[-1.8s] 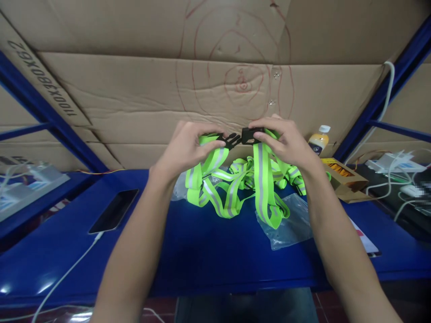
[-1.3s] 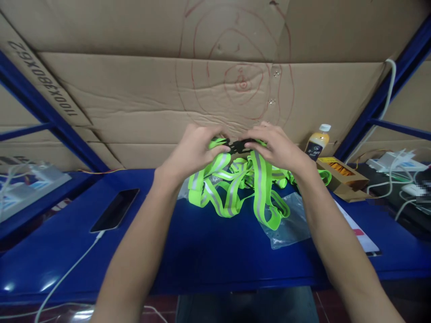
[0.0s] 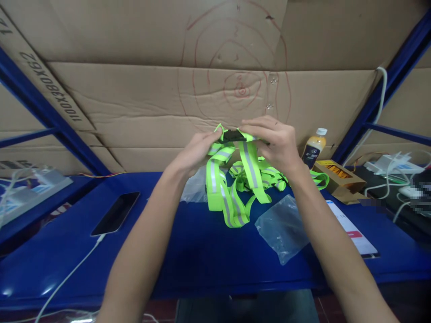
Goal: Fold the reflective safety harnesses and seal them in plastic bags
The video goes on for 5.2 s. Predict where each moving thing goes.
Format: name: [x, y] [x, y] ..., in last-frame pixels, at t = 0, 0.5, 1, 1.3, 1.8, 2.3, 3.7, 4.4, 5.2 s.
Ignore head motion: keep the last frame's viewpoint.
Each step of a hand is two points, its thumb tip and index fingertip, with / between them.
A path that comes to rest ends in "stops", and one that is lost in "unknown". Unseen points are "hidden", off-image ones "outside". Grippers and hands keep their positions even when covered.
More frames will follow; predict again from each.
neon green reflective harness: [234, 175] [230, 171] [236, 165] [233, 167] [239, 167] [228, 158] [236, 146] [241, 142] [228, 142]
left hand: [226, 123]/[231, 141] [231, 147]/[228, 140] [216, 121]/[232, 132] [232, 149]/[229, 140] [231, 141]/[237, 144] [226, 149]/[223, 133] [237, 154]/[230, 132] [234, 142]/[226, 122] [222, 142]/[221, 130]
right hand: [250, 138]/[236, 134] [237, 155]/[233, 132] [249, 136]/[236, 136] [239, 155]/[234, 135] [243, 153]/[240, 152] [231, 162]/[224, 126] [239, 135]/[236, 120] unknown

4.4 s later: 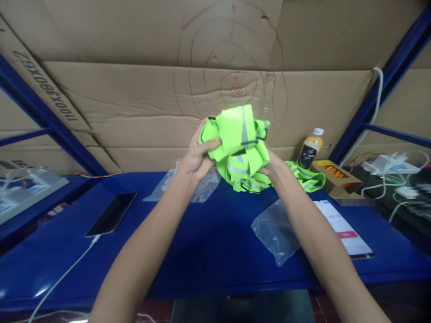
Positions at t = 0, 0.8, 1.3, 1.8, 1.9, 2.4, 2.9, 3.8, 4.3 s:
neon green reflective harness: [236, 142] [223, 142] [219, 137] [233, 152] [235, 153] [242, 141] [231, 136] [219, 146] [225, 152]
left hand: [228, 142]/[220, 122] [217, 142]/[216, 130] [210, 141]/[205, 126] [220, 149]/[227, 139] [227, 154]/[236, 142] [231, 145]/[228, 122] [228, 129]/[230, 133] [195, 123]/[209, 145] [207, 128]/[216, 140]

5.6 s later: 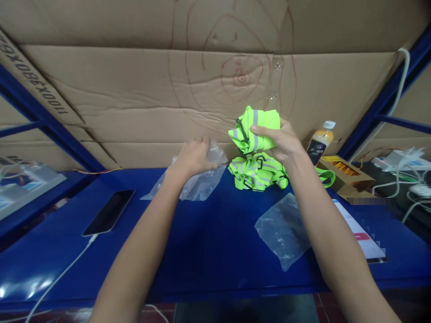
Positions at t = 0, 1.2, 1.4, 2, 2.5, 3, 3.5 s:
neon green reflective harness: [256, 130] [253, 134] [250, 134] [256, 135] [255, 147] [249, 135] [253, 151]
clear plastic zip bag: [205, 166] [218, 163] [218, 163] [225, 160] [225, 165] [228, 156] [234, 163]
left hand: [218, 166]/[211, 148] [250, 163]/[233, 132] [251, 160]/[230, 132] [254, 161]/[235, 137] [257, 172]/[248, 147] [253, 165]/[236, 116] [249, 176]/[251, 130]
right hand: [250, 130]/[255, 120] [244, 140]/[250, 124] [239, 138]/[247, 123] [246, 144]/[257, 132] [248, 163]/[261, 146] [240, 146]/[252, 137] [250, 166]/[257, 157]

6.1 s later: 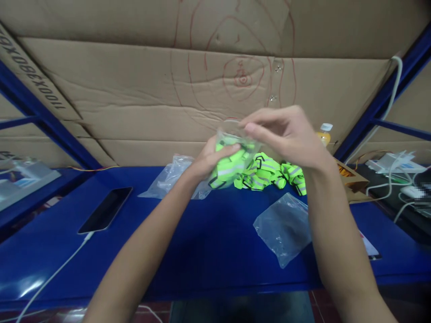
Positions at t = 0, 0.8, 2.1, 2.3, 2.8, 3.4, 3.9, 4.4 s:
neon green reflective harness: [229, 164] [243, 163] [237, 164] [245, 163] [235, 166] [236, 166] stops
clear plastic zip bag: [231, 157] [242, 158] [237, 160] [245, 158] [235, 161] stops
left hand: [243, 147]/[241, 142] [243, 132]/[239, 133] [238, 132]/[234, 135] [235, 130]/[234, 132] [235, 130]/[229, 137] [246, 135]/[240, 140] [247, 135]/[244, 141] [248, 136]/[244, 139]

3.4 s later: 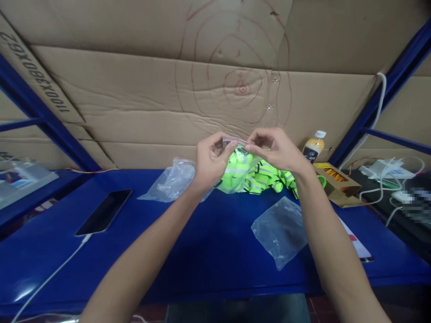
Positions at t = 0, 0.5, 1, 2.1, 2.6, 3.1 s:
neon green reflective harness: [236, 170] [239, 168] [237, 171] [227, 168] [213, 171] [231, 183]
clear plastic zip bag: [236, 166] [238, 164] [237, 166] [227, 164] [213, 167] [231, 184]
left hand: [245, 141]/[240, 146] [246, 141]/[243, 146] [247, 142]/[243, 145] [225, 132]/[222, 140] [209, 142]/[211, 143] [221, 166]/[222, 167]
right hand: [239, 150]/[249, 151] [237, 150]/[245, 152] [237, 147]/[246, 149] [238, 150]/[250, 153] [241, 181]/[240, 154] [248, 184]/[242, 167]

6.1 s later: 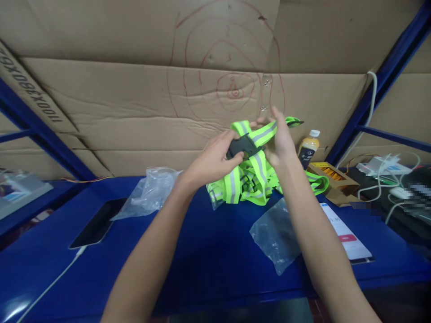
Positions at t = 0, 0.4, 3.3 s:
neon green reflective harness: [255, 161] [243, 178] [212, 206]
left hand: [241, 155]/[240, 147] [237, 158]/[237, 148] [138, 124]/[120, 129]
right hand: [274, 98]/[258, 124] [253, 139]/[264, 148] [288, 101]/[290, 105]

